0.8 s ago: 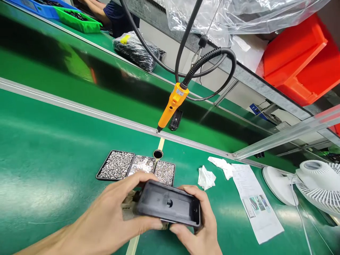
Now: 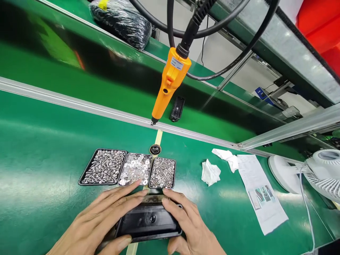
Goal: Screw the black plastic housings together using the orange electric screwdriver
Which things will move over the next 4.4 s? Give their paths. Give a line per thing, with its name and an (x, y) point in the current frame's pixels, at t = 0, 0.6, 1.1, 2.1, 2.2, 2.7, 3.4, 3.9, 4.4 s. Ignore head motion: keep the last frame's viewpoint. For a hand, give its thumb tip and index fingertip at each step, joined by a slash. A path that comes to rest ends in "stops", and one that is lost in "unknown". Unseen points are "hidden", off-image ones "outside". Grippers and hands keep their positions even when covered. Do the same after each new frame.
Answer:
small metal washer: hidden hidden hidden (141, 220) (142, 220) (147, 219) (154, 217) stops
left hand: (125, 233)/(139, 199) (123, 236)/(139, 199) (140, 169)/(138, 171) (123, 235)/(144, 217) (116, 247)/(142, 222) outside/(159, 221) (104, 165)/(105, 162) (110, 166)/(108, 171) (113, 168)/(110, 171)
right hand: outside/(166, 201) (172, 251)/(168, 202) (193, 200)/(181, 183) (186, 189)/(178, 183) (186, 189)/(178, 182) (186, 188)/(178, 182) stops

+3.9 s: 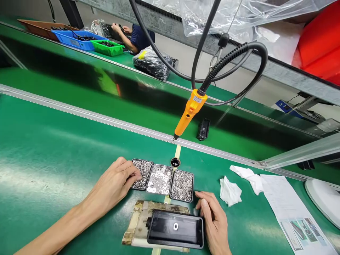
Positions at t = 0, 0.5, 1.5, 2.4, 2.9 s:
orange electric screwdriver: (190, 113) (190, 113) (197, 131) (250, 176) (221, 172)
left hand: (141, 174)/(138, 179) (143, 175)/(140, 179) (138, 172)/(138, 179) (159, 194)/(164, 201) (158, 194)/(162, 199)
right hand: (203, 201)/(196, 194) (203, 200)/(196, 194) (186, 134)/(191, 122) (232, 160)/(217, 168) (211, 159)/(199, 163)

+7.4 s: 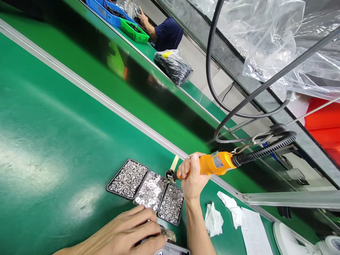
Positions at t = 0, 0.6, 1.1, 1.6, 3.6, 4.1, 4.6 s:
black plastic housing: (171, 250) (171, 250) (171, 250) (171, 250) hidden hidden (146, 201)
orange electric screwdriver: (207, 166) (265, 203) hidden outside (217, 147) stops
crumpled white wiping cloth: (214, 220) (214, 220) (214, 220) (214, 220) (164, 200) (176, 219) (197, 254)
small silver screw: hidden (186, 204) outside outside hidden hidden hidden
right hand: (195, 153)/(194, 158) (246, 178)/(236, 183) outside outside (139, 208)/(144, 191) unknown

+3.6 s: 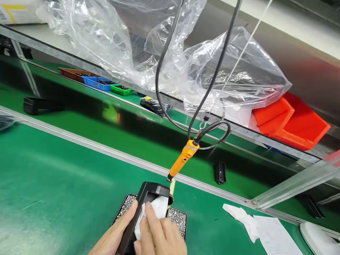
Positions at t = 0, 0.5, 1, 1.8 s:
crumpled white wiping cloth: (152, 212) (158, 218) (165, 227) (150, 211)

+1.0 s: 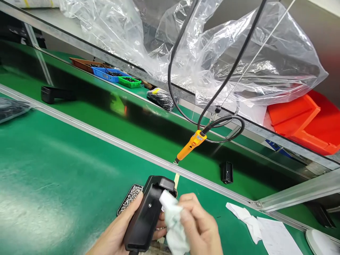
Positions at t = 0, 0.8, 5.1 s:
black plastic housing: (148, 212) (150, 214) (157, 143)
crumpled white wiping cloth: (174, 223) (160, 206) (214, 235)
right hand: (180, 211)/(168, 219) (158, 219)/(151, 214) (220, 245)/(215, 231)

